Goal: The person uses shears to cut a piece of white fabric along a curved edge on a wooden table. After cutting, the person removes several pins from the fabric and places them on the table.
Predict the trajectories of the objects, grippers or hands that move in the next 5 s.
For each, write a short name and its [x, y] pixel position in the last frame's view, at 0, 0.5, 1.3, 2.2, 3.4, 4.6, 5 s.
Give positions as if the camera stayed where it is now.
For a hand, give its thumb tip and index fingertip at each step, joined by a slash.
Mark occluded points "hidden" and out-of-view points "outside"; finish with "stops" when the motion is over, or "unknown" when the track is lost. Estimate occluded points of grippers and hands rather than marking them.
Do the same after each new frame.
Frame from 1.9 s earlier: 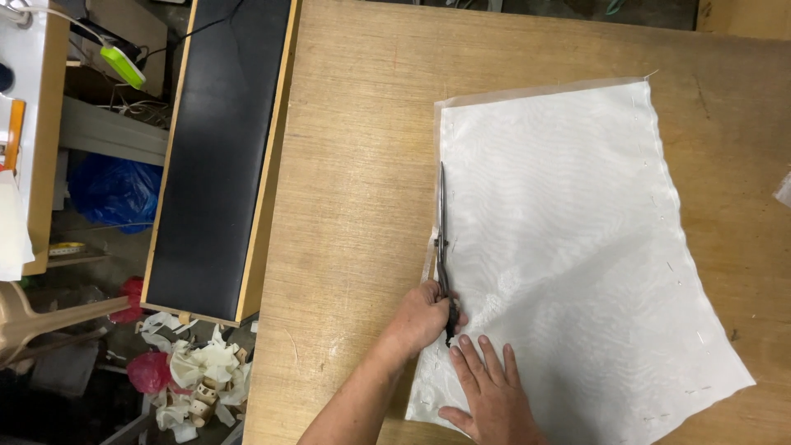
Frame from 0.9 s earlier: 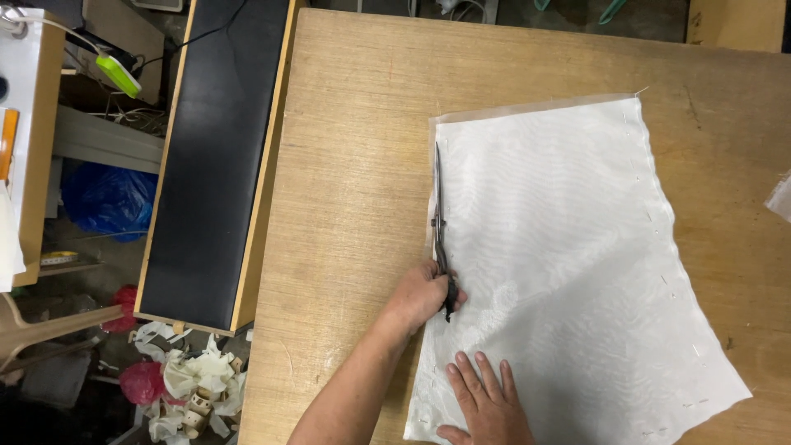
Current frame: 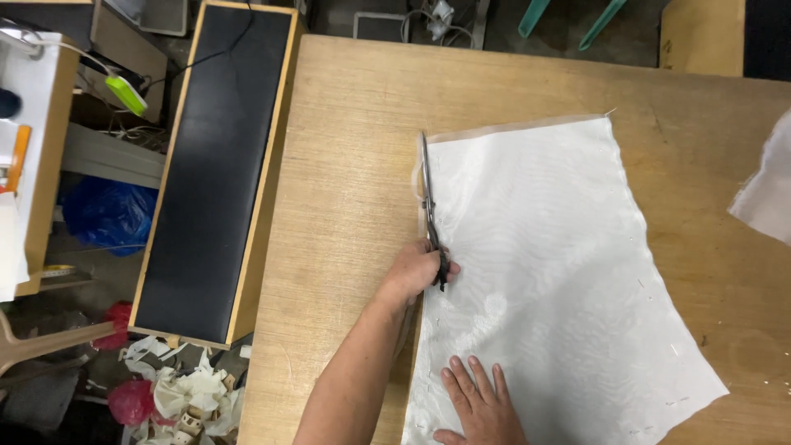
metal shears with black handles: [429, 210] [274, 311] outside [261, 410] [325, 393] [338, 374] [344, 362]
white fabric piece: [546, 290] [519, 313] [577, 319] [561, 345] [555, 338] stops
thin sheer fabric strip: [515, 126] [417, 158] [444, 184] [393, 257] [396, 251] stops
left hand: [438, 263]/[451, 258] [303, 356]/[314, 351] outside outside outside [312, 434]/[321, 433] [319, 419]/[330, 417]
right hand: [430, 435]/[444, 372] [438, 429]/[449, 381] [604, 377]/[631, 334] [506, 402]/[533, 358] [399, 352]/[429, 310] stops

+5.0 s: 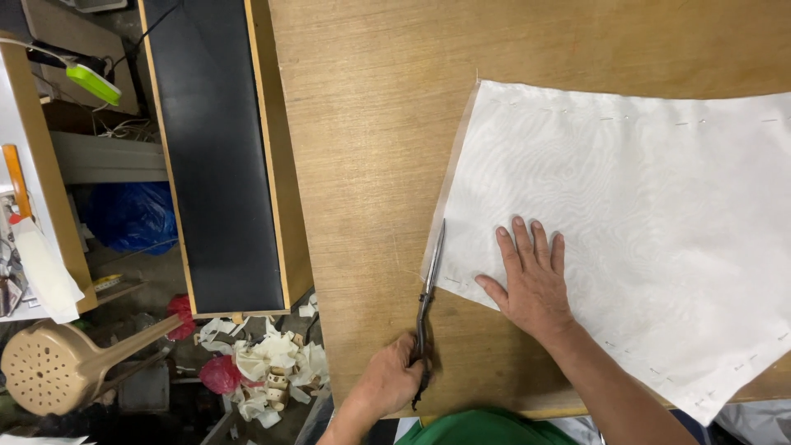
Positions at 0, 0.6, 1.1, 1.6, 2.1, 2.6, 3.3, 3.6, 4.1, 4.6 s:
metal shears with black handles: [425, 303] [430, 285] [435, 263] [441, 241] [446, 221] [452, 204] [460, 177] [461, 168] [466, 161] [333, 302]
left hand: [418, 362]/[427, 357] [425, 342]/[434, 337] [427, 322]/[440, 326] [436, 299]/[444, 302] [442, 280]/[446, 284] [444, 264]/[456, 266] [452, 235]/[466, 237] [452, 227]/[466, 228] [457, 222]/[471, 220] [360, 338]/[368, 326]
right hand: [478, 280]/[502, 231] [478, 279]/[501, 230] [477, 278]/[501, 229] [478, 278]/[501, 228] [477, 276]/[501, 227] [477, 275]/[502, 225] [477, 275]/[503, 225] [477, 274]/[503, 225] [479, 277]/[504, 228] [458, 280]/[472, 234]

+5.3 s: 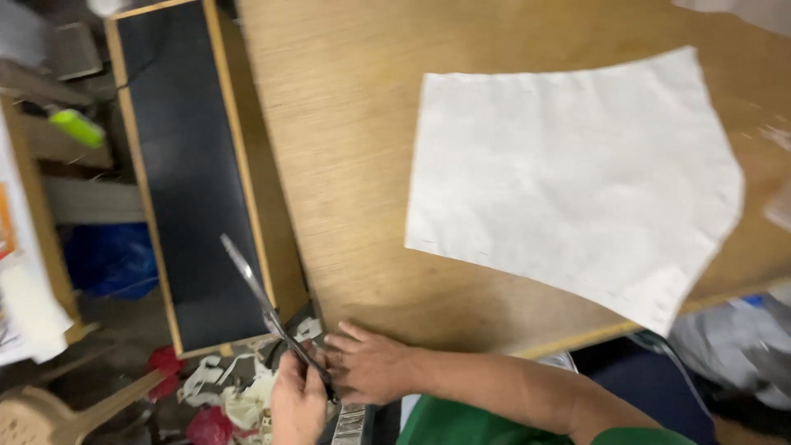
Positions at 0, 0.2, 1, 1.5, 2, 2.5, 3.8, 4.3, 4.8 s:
metal shears with black handles: [274, 321] [342, 275] [373, 256] [383, 252] stops
left hand: [318, 362]/[314, 346] [351, 321]/[342, 325] [405, 295]/[394, 296] [460, 261]/[458, 253] [490, 271]/[484, 265] [522, 251]/[521, 246] [573, 254]/[567, 256] [641, 207]/[639, 209] [743, 144]/[756, 142]
right hand: [344, 398]/[332, 370] [457, 318]/[449, 295] [644, 201]/[659, 171] [591, 267]/[600, 239] [591, 265]/[600, 239] [592, 266]/[602, 239] [595, 268]/[601, 239] [709, 262]/[716, 233] outside

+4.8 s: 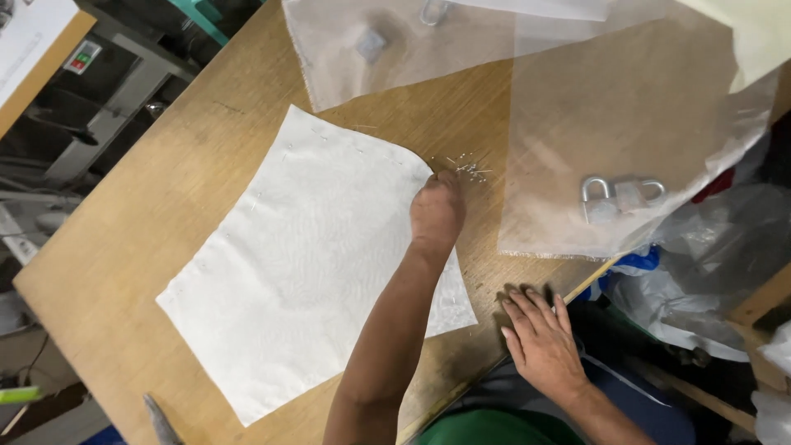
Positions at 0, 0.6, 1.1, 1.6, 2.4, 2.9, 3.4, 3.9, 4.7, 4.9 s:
left hand: [442, 195]/[446, 192] [289, 353]/[258, 338] [329, 377]/[326, 368] [356, 369]/[352, 367] [415, 351]/[411, 351] [424, 348]/[423, 356] [410, 363]/[411, 374] [399, 341]/[396, 345] [392, 252]/[393, 250] [409, 302]/[405, 298]
right hand: [504, 330]/[504, 300] [425, 335]/[417, 308] [417, 341]/[415, 311] [423, 338]/[418, 311] [432, 322]/[417, 304] [429, 315]/[412, 297] [433, 319]/[416, 305] [418, 348]/[420, 344] [479, 194]/[484, 191] [452, 252]/[451, 245]

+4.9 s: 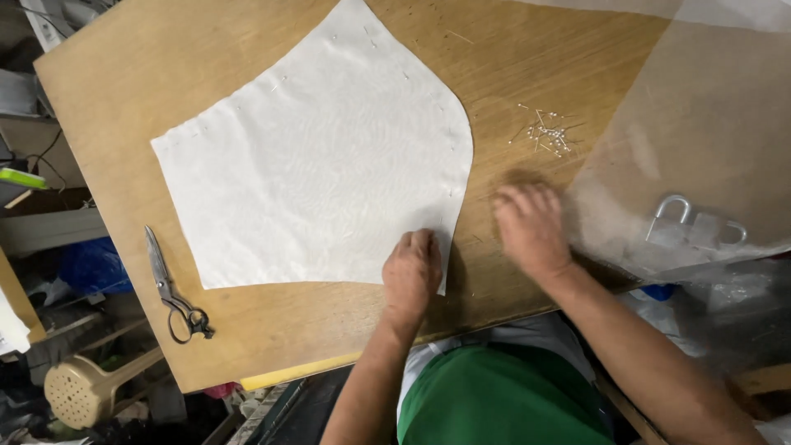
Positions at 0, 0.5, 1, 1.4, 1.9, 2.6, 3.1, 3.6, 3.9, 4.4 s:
white fabric piece: [324, 163] [324, 163] [324, 163] [317, 165] [320, 169] [320, 169] [312, 176] [311, 158] [299, 165] [299, 165]
left hand: [432, 241]/[430, 236] [428, 242]/[424, 248] [458, 197]/[446, 201] [439, 212]/[429, 214] [411, 234]/[409, 228] [382, 249]/[361, 221] [341, 252]/[319, 225] [295, 202]/[257, 182] [332, 240]/[334, 231] [415, 243]/[411, 248]
right hand: [496, 209]/[497, 202] [457, 232]/[458, 203] [475, 207]/[472, 183] [472, 199]/[470, 177] [445, 208]/[440, 199] [454, 224]/[459, 208] [516, 174]/[523, 173] [429, 227]/[433, 194] [429, 258]/[423, 234] [436, 255]/[427, 228]

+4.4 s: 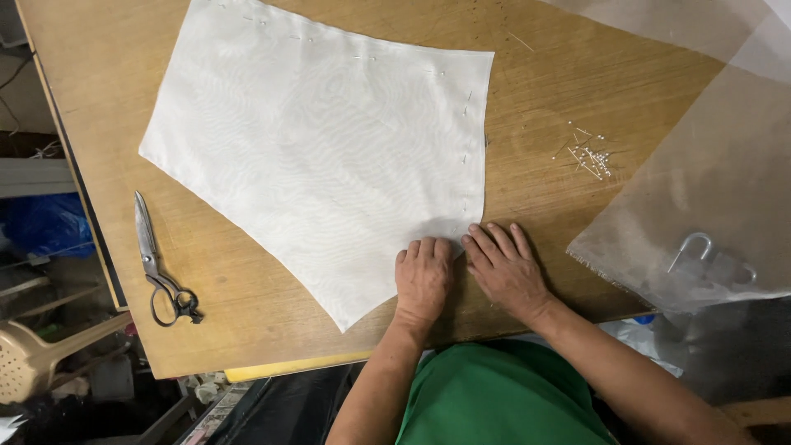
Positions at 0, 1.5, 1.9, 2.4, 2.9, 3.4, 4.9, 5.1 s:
left hand: [445, 251]/[441, 255] [475, 179]/[474, 174] [453, 196]/[449, 196] [473, 129]/[473, 130] [463, 156]/[460, 150] [439, 184]/[432, 169] [390, 275]/[383, 278] [379, 291]/[375, 294]
right hand: [468, 266]/[464, 238] [482, 247]/[481, 220] [483, 241]/[484, 213] [476, 210]/[481, 182] [475, 214]/[477, 192] [476, 206]/[474, 173] [399, 258]/[401, 219] [401, 255]/[404, 217]

